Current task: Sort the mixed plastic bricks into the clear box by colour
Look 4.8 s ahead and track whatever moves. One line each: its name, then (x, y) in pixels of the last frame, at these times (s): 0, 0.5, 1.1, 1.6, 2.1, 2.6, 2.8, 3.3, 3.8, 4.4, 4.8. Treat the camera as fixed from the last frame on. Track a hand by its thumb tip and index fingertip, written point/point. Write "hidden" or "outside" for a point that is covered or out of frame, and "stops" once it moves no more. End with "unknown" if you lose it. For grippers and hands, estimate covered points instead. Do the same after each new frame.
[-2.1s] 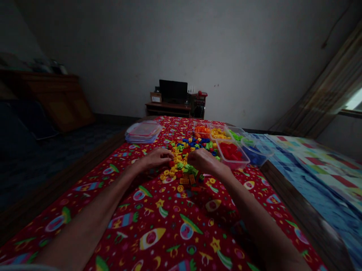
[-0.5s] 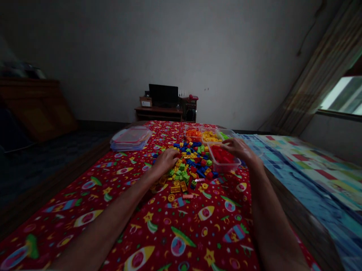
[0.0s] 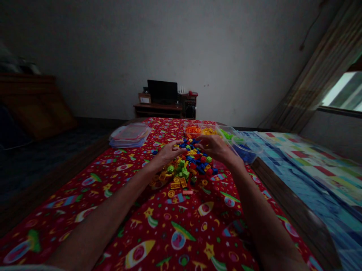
small red brick: hidden hidden (198, 156) (223, 146) hidden hidden hidden hidden hidden hidden hidden
left hand: (188, 150)/(184, 143) (179, 152)/(182, 152) (181, 163)/(184, 164) (180, 159)/(183, 161) (160, 157)/(162, 151) (166, 164)/(166, 163) (163, 158)/(163, 159) (169, 161)/(172, 159) (173, 154)/(174, 151) (180, 154)/(179, 147) (169, 155)/(171, 151)
right hand: (198, 146)/(194, 143) (197, 158)/(196, 159) (198, 155)/(198, 157) (222, 147)/(222, 149) (207, 146)/(205, 149) (182, 163)/(181, 167) (181, 165)/(180, 168) (178, 164)/(174, 164) (179, 157)/(178, 152) (179, 158)/(174, 152) (191, 150)/(192, 154)

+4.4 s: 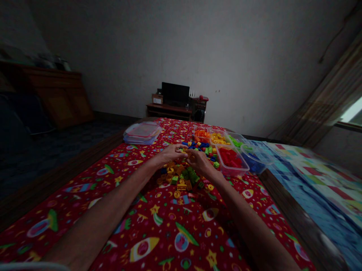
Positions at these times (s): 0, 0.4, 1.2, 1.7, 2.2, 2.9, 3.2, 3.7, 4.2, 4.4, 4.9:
bunch of yellow bricks: (186, 153) hidden hidden hidden (186, 161) (187, 157) (188, 157) (193, 156) hidden hidden hidden
left hand: (189, 156)/(188, 149) (177, 156)/(179, 152) (173, 158)/(177, 155) (170, 168)/(175, 163) (172, 163)/(175, 164) (186, 159)/(187, 151) (187, 153)/(185, 149) (177, 145)/(177, 142) (170, 148)/(173, 146) (169, 151)/(172, 147) (171, 159)/(173, 156)
right hand: (188, 159)/(184, 154) (200, 154)/(201, 157) (188, 157)/(187, 161) (185, 169)/(181, 169) (188, 163)/(187, 162) (186, 163)/(182, 158) (188, 159)/(187, 156) (193, 160)/(194, 159) (215, 126)/(218, 125) (213, 133)/(212, 133) (196, 161)/(192, 164)

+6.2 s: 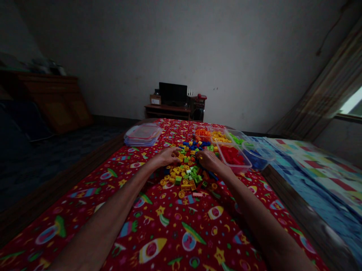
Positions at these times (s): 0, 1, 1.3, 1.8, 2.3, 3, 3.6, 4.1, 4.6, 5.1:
bunch of yellow bricks: (197, 157) (192, 154) (191, 154) (226, 131) hidden hidden hidden hidden hidden hidden
bunch of yellow bricks: hidden hidden hidden hidden hidden hidden (196, 152) (189, 156) (189, 157) (190, 159)
left hand: (180, 161)/(182, 153) (191, 156)/(190, 151) (191, 153)/(190, 151) (174, 147)/(175, 146) (176, 156)/(179, 153) (172, 152)/(170, 151) (175, 157)/(175, 156) (189, 156)/(188, 149) (191, 155)/(191, 156) (171, 151)/(172, 145)
right hand: (203, 159)/(197, 157) (192, 161)/(188, 156) (195, 159)/(190, 154) (223, 132)/(223, 130) (200, 149)/(195, 149) (196, 156)/(191, 157) (199, 153)/(193, 149) (189, 162)/(181, 152) (192, 162)/(182, 156) (191, 163)/(188, 161)

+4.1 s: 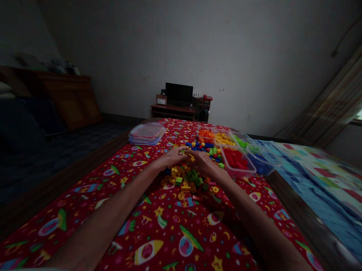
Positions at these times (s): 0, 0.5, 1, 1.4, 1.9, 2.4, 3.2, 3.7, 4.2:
left hand: (191, 158)/(191, 150) (193, 156)/(193, 157) (173, 151)/(175, 145) (174, 153)/(177, 149) (173, 154)/(177, 149) (173, 152)/(176, 149) (173, 154)/(177, 152) (173, 154)/(177, 150) (180, 152)/(184, 149)
right hand: (191, 163)/(183, 153) (193, 164)/(184, 157) (193, 164)/(190, 162) (204, 152)/(200, 150) unknown

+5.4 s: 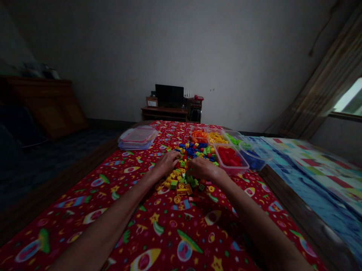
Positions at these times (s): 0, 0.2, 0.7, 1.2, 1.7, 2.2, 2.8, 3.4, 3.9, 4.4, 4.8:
bunch of green bricks: hidden hidden (190, 160) (207, 149) (221, 139) (244, 126) hidden hidden hidden hidden hidden
left hand: (178, 160)/(182, 159) (179, 160)/(183, 156) (181, 158)/(179, 152) (190, 155)/(188, 151) (186, 154)/(186, 152) (180, 152)/(182, 152) (178, 153)/(181, 154) (184, 160)/(187, 159) (179, 162)/(183, 161) (208, 198)/(213, 188) (185, 168)/(189, 161)
right hand: (190, 173)/(190, 170) (190, 170)/(191, 170) (192, 161)/(189, 157) (189, 162)/(184, 154) (217, 143)/(216, 139) (241, 130)/(240, 130) (239, 126)/(238, 125) (207, 145)/(203, 146) (206, 163)/(203, 165) (209, 160)/(199, 155) (202, 161)/(196, 157)

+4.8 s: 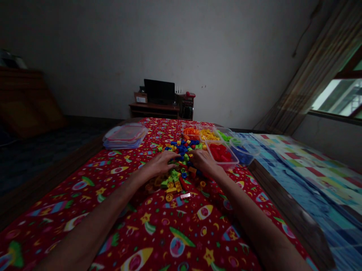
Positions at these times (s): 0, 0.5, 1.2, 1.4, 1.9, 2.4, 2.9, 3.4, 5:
left hand: (177, 166)/(181, 159) (174, 161)/(179, 160) (178, 156)/(178, 158) (179, 156)/(180, 158) (183, 156)/(184, 155) (182, 151)/(180, 156) (176, 146)/(177, 159) (191, 191)/(200, 187) (190, 168)/(191, 165)
right hand: (194, 158)/(188, 155) (188, 162)/(184, 160) (189, 158)/(183, 160) (184, 158)/(180, 159) (182, 159)/(180, 150) (186, 149)/(182, 148) (186, 153)/(186, 152) (229, 132)/(228, 131) (202, 149)/(194, 149)

